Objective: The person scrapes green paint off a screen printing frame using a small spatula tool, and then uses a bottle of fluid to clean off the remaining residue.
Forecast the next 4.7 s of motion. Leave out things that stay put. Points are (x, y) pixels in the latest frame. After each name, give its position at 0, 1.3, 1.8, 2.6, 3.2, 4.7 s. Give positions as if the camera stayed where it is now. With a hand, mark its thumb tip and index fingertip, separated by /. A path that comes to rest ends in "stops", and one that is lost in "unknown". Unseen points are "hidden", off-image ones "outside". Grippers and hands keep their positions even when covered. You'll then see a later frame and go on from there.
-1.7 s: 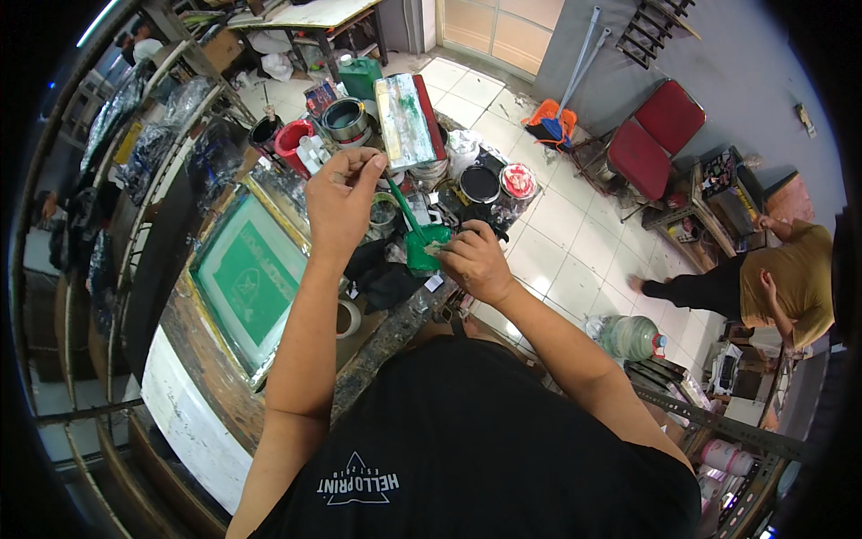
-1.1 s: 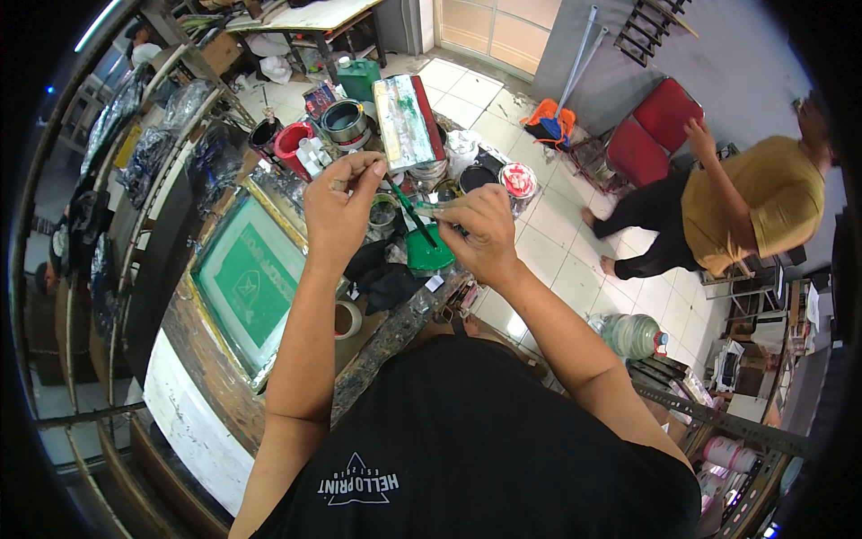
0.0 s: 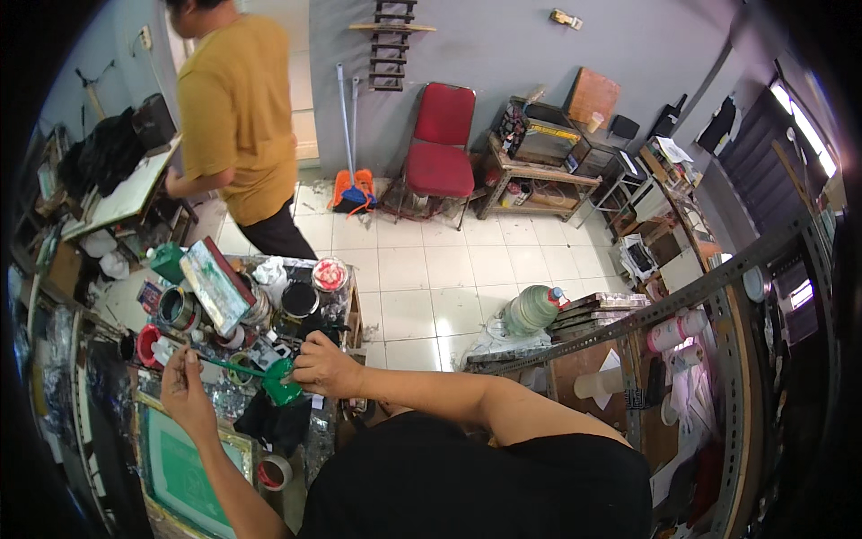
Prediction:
small spatula: (288, 379) (285, 374) (278, 369) (287, 379) (249, 370) (271, 380)
right hand: (302, 386)/(295, 382) (301, 378)/(293, 375) (296, 372)/(287, 369) (303, 381)/(294, 379) (268, 373)/(262, 369) (289, 381)/(282, 377)

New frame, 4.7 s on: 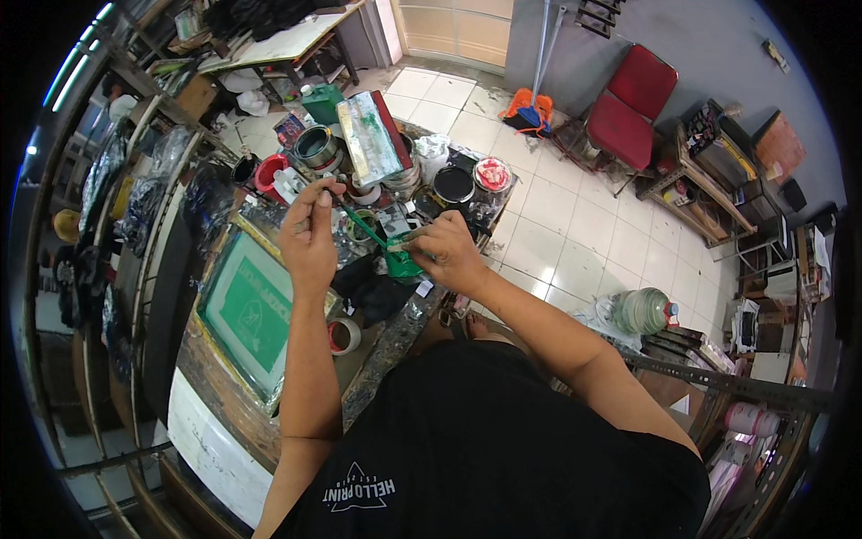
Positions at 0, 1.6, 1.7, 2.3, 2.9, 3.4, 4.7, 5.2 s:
green-coated stirring stick: (364, 226) (361, 230) (361, 229) (355, 226) (363, 224) (360, 219) (337, 232) (323, 225)
small spatula: (397, 248) (439, 247) (440, 246) (435, 253) (448, 258) (483, 234) (461, 233) (462, 234)
left hand: (327, 196)/(331, 181) (314, 209)/(314, 195) (314, 210)/(314, 195) (310, 208)/(309, 194) (314, 205)/(313, 189) (307, 204)/(305, 188) (281, 232)/(278, 221) (271, 223)/(268, 213)
right hand: (416, 256)/(411, 250) (458, 256)/(448, 250) (459, 254)/(450, 249) (439, 252)/(439, 251) (460, 256)/(456, 257) (491, 237)/(490, 236) (465, 235)/(470, 224) (490, 242)/(503, 244)

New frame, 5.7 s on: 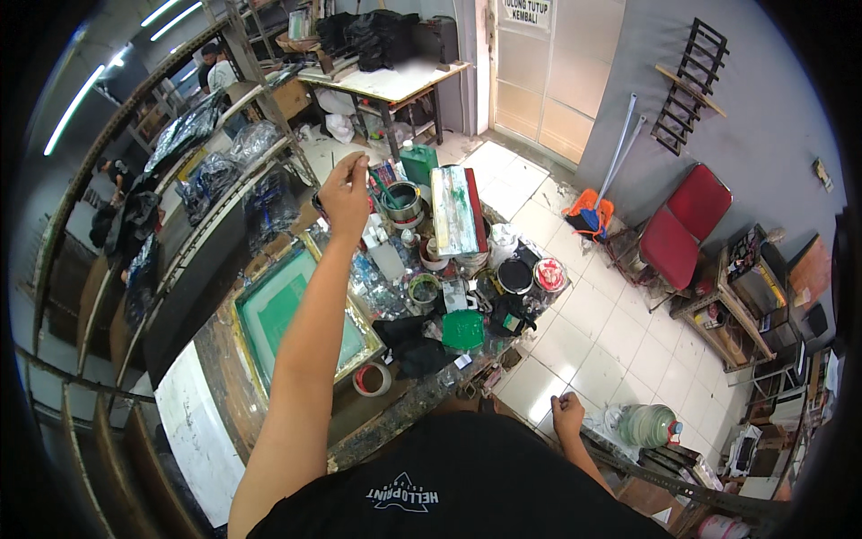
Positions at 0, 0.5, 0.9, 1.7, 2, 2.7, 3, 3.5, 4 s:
green-coated stirring stick: (384, 190) (398, 187) (399, 192) hidden hidden (412, 199) stops
left hand: (365, 162)/(363, 157) (394, 157)/(395, 153) (403, 166)/(405, 164) (409, 188)/(411, 189) (415, 190)/(416, 188) (365, 345)/(383, 337) (399, 386)/(412, 385) (421, 384)/(425, 394) (411, 397)/(413, 411)
right hand: (554, 398)/(561, 403) (574, 443)/(579, 449) (573, 455)/(577, 461) (579, 450)/(585, 455) (578, 448)/(584, 454) (558, 417)/(566, 418) (557, 402)/(565, 400) (535, 385)/(541, 379) (521, 377)/(528, 367)

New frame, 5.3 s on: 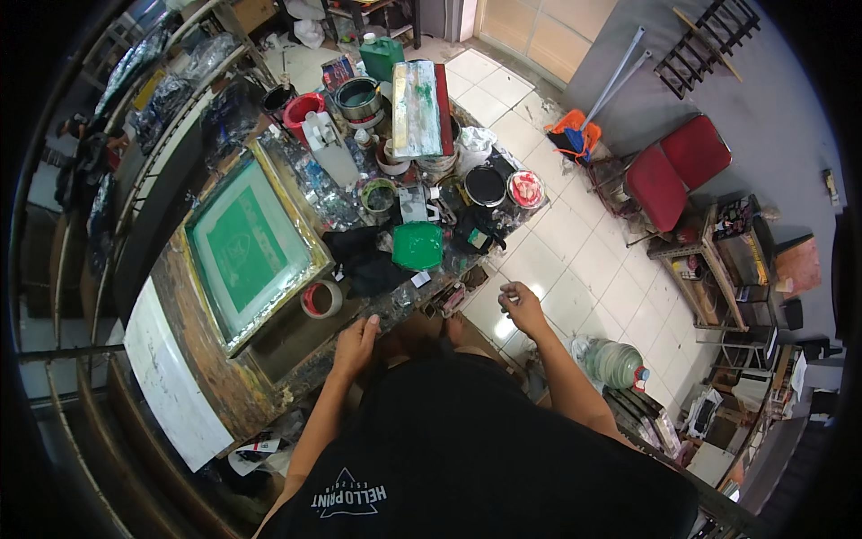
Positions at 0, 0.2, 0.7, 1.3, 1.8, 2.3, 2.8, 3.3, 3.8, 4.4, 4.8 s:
gray fluid bottle with white cap: (414, 203) (414, 203) (418, 206) (448, 200) (492, 216) (500, 209) (523, 220) (467, 238) (462, 235) (457, 230) (452, 228)
left hand: (374, 318)/(373, 331) (382, 319)/(373, 331) (363, 349)/(362, 358) (361, 343)/(363, 353) (373, 329)/(367, 344) (372, 327)/(366, 341) (371, 318)/(367, 327) (405, 302)/(382, 263) (416, 276)/(405, 217) (420, 272)/(410, 221) (422, 270)/(409, 222)
right hand: (499, 297)/(501, 288) (481, 252)/(480, 235) (438, 214)/(438, 206) (476, 209)/(474, 202) (516, 223)/(515, 212) (527, 214)/(528, 205) (548, 230)/(541, 222) (499, 249)/(502, 236) (495, 242)/(496, 227) (490, 232)/(487, 219) (485, 230)/(481, 213)

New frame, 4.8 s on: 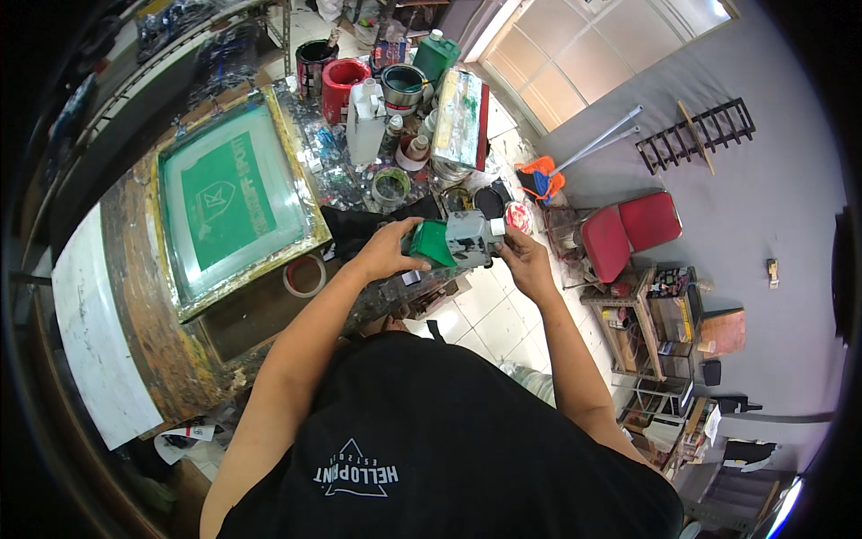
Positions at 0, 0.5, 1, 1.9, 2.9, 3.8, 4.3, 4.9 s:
gray fluid bottle with white cap: (470, 237) (448, 241) (445, 244) (440, 245) (449, 242) stops
left hand: (425, 269)/(419, 220) (426, 266)/(417, 215) (427, 270)/(412, 236) (427, 275)/(415, 240) (375, 259)/(388, 239) (368, 265)/(369, 247) (403, 228)/(420, 213) (402, 225)/(401, 220)
right hand: (496, 247)/(494, 231) (481, 247)/(480, 231) (476, 248)/(477, 232) (468, 244)/(470, 221) (515, 263)/(532, 232) (445, 329)/(444, 320) (476, 360)/(477, 353) (486, 359)/(488, 352)

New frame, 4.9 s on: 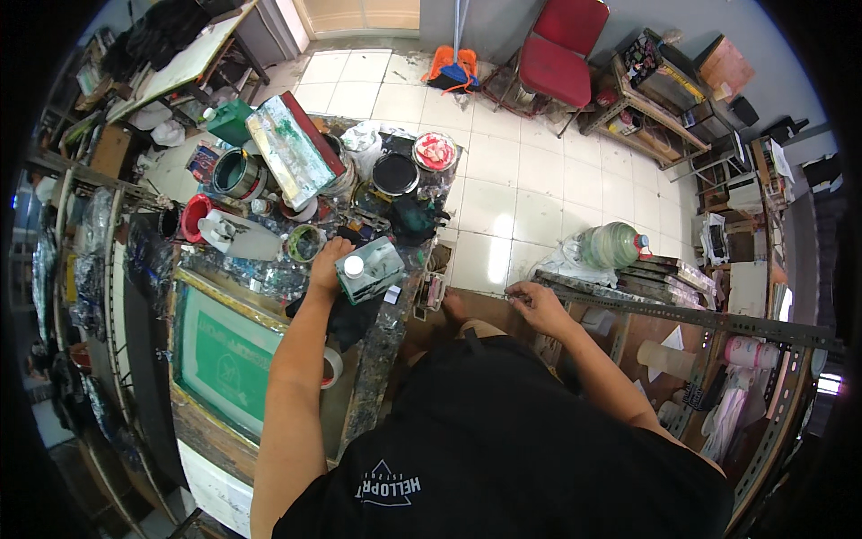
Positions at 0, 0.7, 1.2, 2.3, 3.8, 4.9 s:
black rag with green stains: (416, 218) (416, 218) (416, 218) (427, 220) (343, 509) hidden
left hand: (353, 254)/(348, 251) (335, 268)/(331, 263) (322, 318)/(298, 304) (379, 389)/(364, 382) (385, 488)/(394, 487) (413, 496)/(409, 498)
right hand: (512, 302)/(511, 292) (484, 292)/(482, 284) (422, 256)/(424, 257) (444, 237)/(443, 234) (363, 458)/(357, 455) (386, 487)/(394, 483)

